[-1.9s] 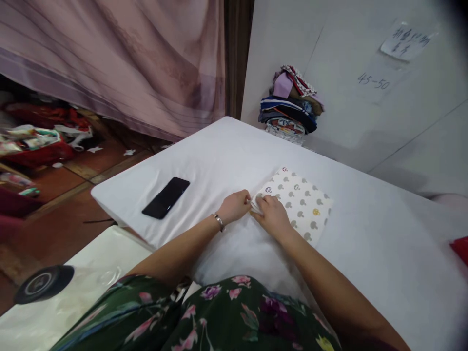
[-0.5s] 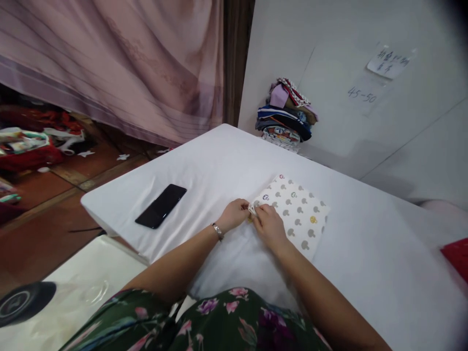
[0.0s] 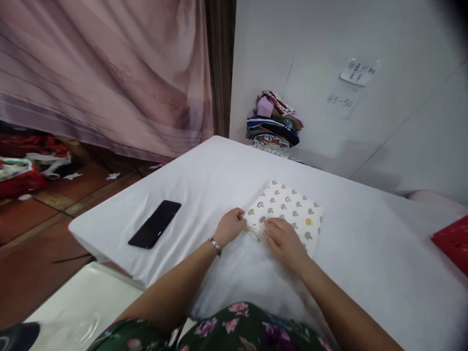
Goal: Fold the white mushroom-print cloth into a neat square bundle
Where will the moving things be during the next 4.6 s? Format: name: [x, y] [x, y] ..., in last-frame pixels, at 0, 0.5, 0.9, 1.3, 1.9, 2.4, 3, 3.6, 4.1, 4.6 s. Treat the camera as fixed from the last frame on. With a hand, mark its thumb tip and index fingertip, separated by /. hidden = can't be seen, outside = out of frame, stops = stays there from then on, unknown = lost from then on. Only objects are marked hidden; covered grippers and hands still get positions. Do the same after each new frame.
left hand: [243, 220]/[245, 217] [259, 217]/[266, 203] [269, 219]/[268, 205] [270, 218]/[269, 204] [269, 219]/[268, 204] [284, 200]/[282, 189] [274, 181]/[272, 183] [277, 180]/[273, 182] [274, 176]/[269, 185] [272, 181]/[265, 189]
right hand: [266, 236]/[262, 227] [275, 244]/[274, 227] [277, 245]/[275, 227] [325, 213]/[321, 205] [327, 213]/[319, 206] [296, 210]/[303, 200] unknown

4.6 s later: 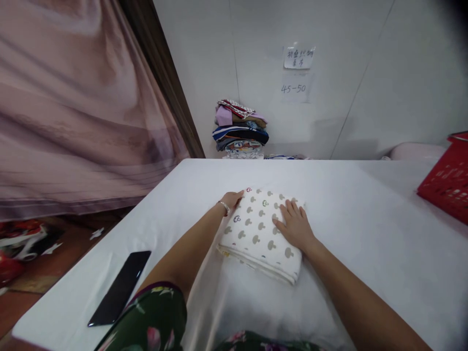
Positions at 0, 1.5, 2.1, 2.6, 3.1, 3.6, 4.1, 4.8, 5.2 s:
white mushroom-print cloth: [263, 230] [267, 227] [311, 247] [307, 245] [302, 246] [298, 248] [299, 246] [298, 241] [298, 240]
left hand: [245, 192]/[242, 202] [245, 212]/[238, 214] [264, 244]/[262, 242] [257, 228]/[258, 223] [251, 220]/[257, 210] [256, 216]/[262, 213] [250, 218]/[253, 218] [252, 225]/[258, 212] [254, 221]/[259, 215]
right hand: [276, 220]/[281, 206] [293, 238]/[295, 228] [338, 226]/[338, 213] [278, 254]/[277, 239] [279, 252]/[276, 242] [291, 220]/[291, 216] [307, 212]/[313, 206] [260, 222]/[260, 218] [258, 220]/[256, 221]

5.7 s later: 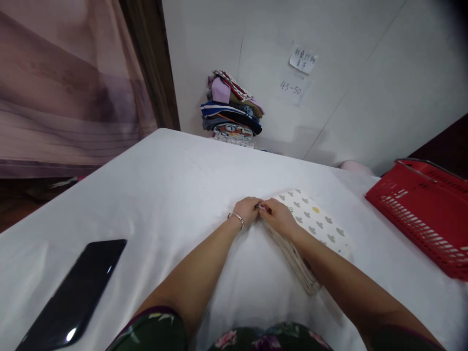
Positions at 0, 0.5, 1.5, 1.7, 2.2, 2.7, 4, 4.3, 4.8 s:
right hand: [263, 210]/[260, 210] [269, 212]/[264, 208] [270, 208]/[264, 202] [270, 208]/[264, 202] [271, 207]/[265, 202] [270, 208]/[263, 204] [294, 200]/[293, 192] [295, 202]/[296, 193] [272, 231]/[271, 216]

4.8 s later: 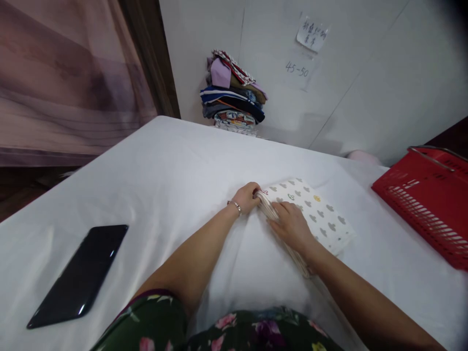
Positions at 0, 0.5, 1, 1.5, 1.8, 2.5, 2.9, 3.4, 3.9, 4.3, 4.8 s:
left hand: [257, 199]/[261, 194] [256, 198]/[261, 195] [255, 197]/[260, 195] [256, 195]/[264, 189] [277, 211]/[281, 198] [273, 208]/[279, 198] [293, 228]/[297, 216] [287, 233]/[294, 227] [290, 232]/[294, 228] [285, 231]/[293, 228] [288, 228]/[294, 228]
right hand: [271, 219]/[271, 205] [277, 219]/[270, 208] [287, 255]/[288, 231] [286, 264]/[289, 239] [290, 266]/[295, 237] [312, 226]/[317, 212] [326, 222]/[331, 211] [334, 254]/[330, 241] [331, 266]/[325, 261] [321, 275]/[314, 266] [336, 265]/[330, 263]

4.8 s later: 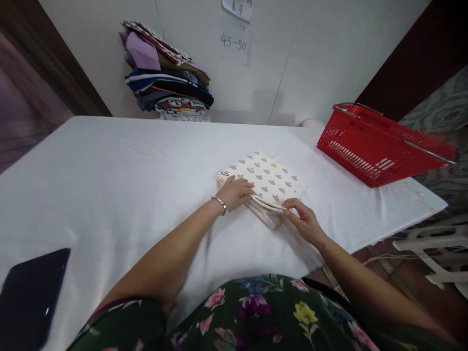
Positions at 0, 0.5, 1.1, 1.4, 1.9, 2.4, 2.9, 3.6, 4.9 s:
left hand: [250, 197]/[256, 196] [260, 203]/[259, 206] [241, 197]/[240, 199] [232, 190]/[235, 189] [222, 176]/[224, 177] [230, 182]/[232, 185] [224, 187]/[231, 183] [221, 182]/[226, 179] [254, 188]/[251, 173]
right hand: [286, 211]/[283, 211] [289, 203]/[286, 204] [278, 225]/[271, 220] [279, 230]/[271, 225] [274, 230]/[271, 228] [260, 206]/[260, 209] [257, 215]/[258, 212] [269, 216]/[256, 205] [271, 182]/[270, 171]

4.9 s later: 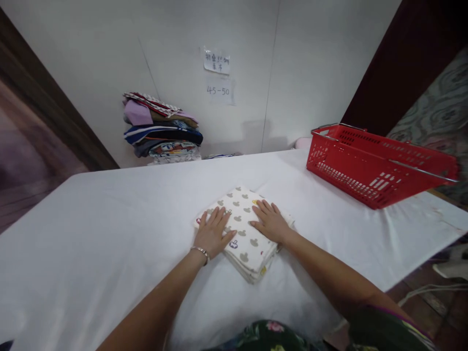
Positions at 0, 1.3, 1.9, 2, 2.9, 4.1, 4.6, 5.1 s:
white mushroom-print cloth: [244, 228] [263, 238] [262, 237] [261, 238] [260, 234] [241, 219] [222, 215] [218, 218]
left hand: [234, 233]/[231, 214] [234, 234]/[217, 214] [223, 230]/[212, 219] [223, 231]/[214, 220] [231, 251]/[215, 230] [201, 203]/[196, 199] [183, 212]/[177, 212] [175, 220]/[173, 210]
right hand: [253, 223]/[254, 208] [294, 234]/[283, 227] [273, 202]/[271, 207] [270, 202]/[267, 208] [282, 218]/[277, 218] [251, 192]/[253, 182] [222, 226]/[217, 215] [218, 263]/[209, 246]

